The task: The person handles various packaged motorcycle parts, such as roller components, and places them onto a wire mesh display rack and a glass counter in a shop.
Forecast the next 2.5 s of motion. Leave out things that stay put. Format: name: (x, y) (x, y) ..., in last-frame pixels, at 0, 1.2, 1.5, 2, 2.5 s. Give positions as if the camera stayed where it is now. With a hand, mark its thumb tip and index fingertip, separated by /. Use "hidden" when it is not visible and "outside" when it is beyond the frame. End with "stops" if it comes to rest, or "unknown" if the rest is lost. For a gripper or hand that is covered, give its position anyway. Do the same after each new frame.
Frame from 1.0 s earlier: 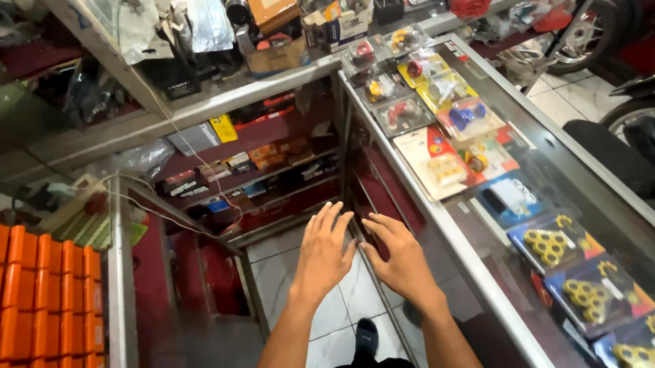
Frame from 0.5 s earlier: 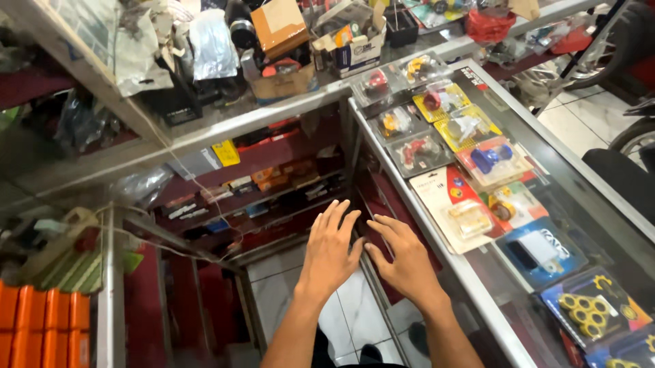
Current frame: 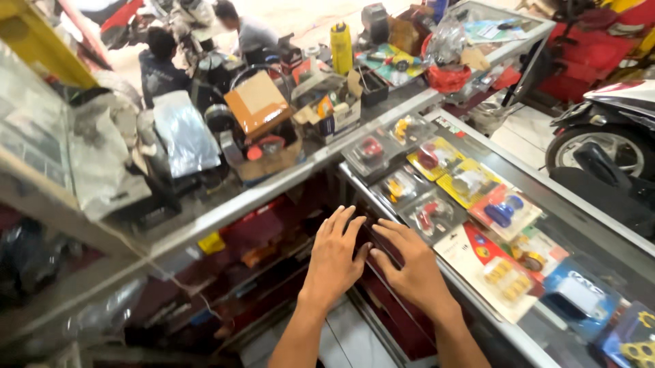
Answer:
clear blister pack with gold part: (404, 129) (404, 129) (453, 142) (470, 139) (506, 121)
left hand: (368, 246)/(362, 216) (470, 148)/(452, 116) (455, 147)/(429, 122) (460, 146)/(438, 125) (500, 130)/(491, 97)
right hand: (374, 252)/(375, 226) (486, 165)/(493, 149) (478, 156)/(484, 143) (470, 156)/(484, 141) (514, 169)/(533, 154)

